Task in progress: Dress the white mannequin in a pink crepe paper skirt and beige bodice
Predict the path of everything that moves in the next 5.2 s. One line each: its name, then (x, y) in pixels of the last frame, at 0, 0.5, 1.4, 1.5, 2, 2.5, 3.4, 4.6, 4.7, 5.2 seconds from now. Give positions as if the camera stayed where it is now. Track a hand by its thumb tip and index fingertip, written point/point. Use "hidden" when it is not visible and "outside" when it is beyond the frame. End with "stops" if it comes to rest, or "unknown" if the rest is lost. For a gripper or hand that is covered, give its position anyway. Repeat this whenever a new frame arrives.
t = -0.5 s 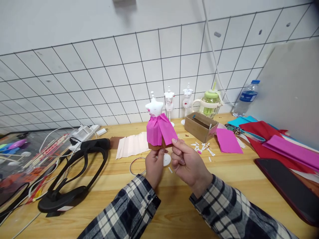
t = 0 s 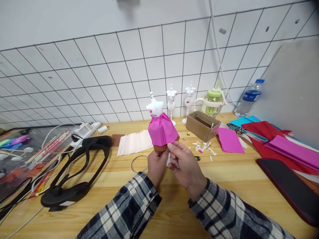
white mannequin with pink skirt: (161, 129) (163, 129) (163, 129) (163, 129) (163, 130) (165, 130) (168, 130) (178, 161) (179, 166) (174, 165)
black thread snips: (196, 158) (196, 158) (196, 158) (196, 158) (196, 158) (196, 158) (196, 158) (212, 154) (212, 156) (213, 147)
left hand: (169, 148)/(169, 152) (170, 150)/(171, 152) (169, 148)/(171, 150) (169, 148)/(171, 150) (169, 149)/(170, 154) (169, 150)/(171, 153) (166, 147)/(169, 152) (158, 164)/(156, 164) (159, 166)/(158, 166) (135, 171)/(137, 169)
right hand: (168, 142)/(169, 144) (168, 145)/(171, 147) (180, 140)/(175, 138) (179, 139)/(175, 140) (171, 144)/(174, 147) (171, 143)/(172, 147) (170, 152)/(169, 152) (216, 160)/(218, 160) (217, 159)/(217, 155) (217, 148)/(215, 147)

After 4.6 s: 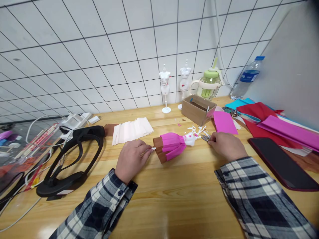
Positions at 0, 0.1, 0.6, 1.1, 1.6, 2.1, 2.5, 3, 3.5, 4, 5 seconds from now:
thin roll of white tape: (134, 150) (134, 150) (134, 150) (140, 147) (155, 163) (158, 160) (152, 167) stops
black thread snips: (206, 137) (206, 139) (207, 130) (189, 160) (175, 181) (172, 178) (172, 176) (171, 175) (172, 172) (162, 167) (161, 167)
left hand: (153, 150)/(152, 150) (154, 151)/(153, 151) (130, 159)/(133, 157) (135, 157)/(136, 155) (158, 179)/(165, 174) (158, 177)/(165, 175) (160, 178)/(159, 183) (160, 176)/(158, 182) (157, 177)/(159, 180) (153, 173)/(156, 181) (152, 174)/(157, 181)
right hand: (210, 142)/(212, 142) (211, 141)/(211, 138) (211, 131)/(209, 130) (181, 156)/(181, 150) (167, 177)/(164, 162) (170, 176)/(164, 168) (170, 177)/(161, 166) (173, 177)/(165, 173) (172, 171)/(165, 168) (166, 168)/(163, 170) (167, 168)/(166, 172)

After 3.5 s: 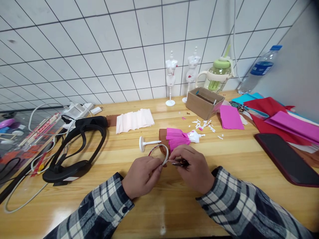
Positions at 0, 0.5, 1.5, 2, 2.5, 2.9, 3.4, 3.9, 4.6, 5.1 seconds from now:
thin roll of white tape: (159, 155) (159, 154) (158, 155) (158, 155) (158, 154) (140, 144) (151, 152) (158, 158) (126, 140) (124, 141)
black thread snips: (179, 163) (169, 157) (168, 157) (167, 161) (166, 160) (170, 164) (167, 171) stops
left hand: (162, 167)/(163, 171) (159, 163)/(161, 171) (158, 165)/(162, 171) (159, 166)/(163, 171) (158, 165)/(162, 169) (140, 155)/(148, 154) (152, 164)/(158, 163) (156, 171)/(162, 171) (134, 142)/(129, 141) (166, 163)/(169, 165)
right hand: (177, 162)/(170, 160) (171, 159)/(168, 161) (172, 159)/(170, 163) (169, 162)/(167, 166) (168, 162)/(169, 167) (167, 167)/(170, 165) (169, 166)/(163, 162) (172, 165)/(167, 166) (174, 156)/(173, 154) (169, 161)/(168, 163)

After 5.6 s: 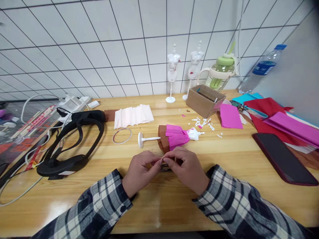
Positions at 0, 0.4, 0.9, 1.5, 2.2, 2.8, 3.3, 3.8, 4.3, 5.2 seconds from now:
left hand: (162, 161)/(165, 163) (163, 163)/(165, 165) (160, 159)/(161, 163) (156, 155)/(160, 159) (161, 163)/(164, 166) (161, 164)/(167, 165) (161, 164)/(167, 165) (162, 165)/(167, 164) (162, 165)/(167, 166) (164, 168)/(170, 170)
right hand: (165, 159)/(163, 160) (166, 161)/(164, 161) (166, 161)/(160, 161) (166, 163)/(157, 156) (167, 162)/(167, 162) (205, 124)/(202, 122) (203, 129)/(202, 121) (167, 163)/(166, 163) (168, 163)/(168, 168) (170, 165)/(169, 168)

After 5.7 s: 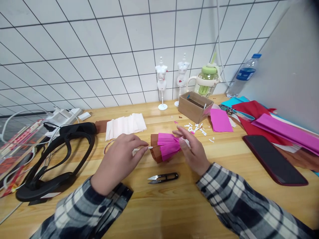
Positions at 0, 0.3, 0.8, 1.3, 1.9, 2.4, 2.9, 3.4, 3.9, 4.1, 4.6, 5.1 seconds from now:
left hand: (149, 150)/(149, 148) (159, 138)/(155, 144) (162, 144)/(158, 151) (164, 145)/(160, 155) (165, 145)/(161, 154) (165, 147)/(163, 153) (165, 148)/(165, 152) (164, 149)/(164, 152) (164, 148)/(164, 151) (164, 149)/(164, 151) (162, 151)/(163, 154) (162, 153)/(163, 156)
right hand: (178, 143)/(175, 133) (172, 146)/(170, 130) (172, 149)/(168, 146) (170, 152)/(164, 151) (170, 151)/(166, 151) (170, 151)/(166, 151) (170, 151)/(165, 150) (171, 150)/(168, 149) (170, 157)/(167, 153) (171, 158)/(166, 152) (169, 153)/(166, 151) (166, 154)/(165, 153)

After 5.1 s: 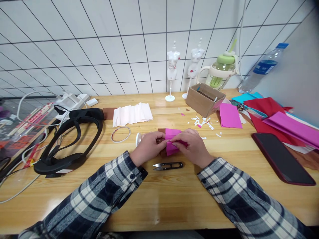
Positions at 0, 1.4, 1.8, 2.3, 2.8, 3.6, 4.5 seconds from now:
white mannequin with pink skirt: (172, 140) (172, 141) (170, 138) (166, 132) (166, 142) stops
thin roll of white tape: (121, 134) (121, 134) (121, 134) (121, 134) (121, 134) (121, 134) (113, 118)
left hand: (168, 142)/(168, 145) (167, 138)/(165, 143) (155, 138)/(152, 136) (138, 132)/(138, 122) (136, 131)/(138, 131) (152, 143)/(153, 140) (114, 125)/(113, 123)
right hand: (173, 143)/(171, 142) (194, 138)/(189, 131) (194, 146)/(188, 134) (191, 136)/(187, 136) (190, 138)/(192, 141) (184, 134)/(179, 133) (201, 128)/(196, 123)

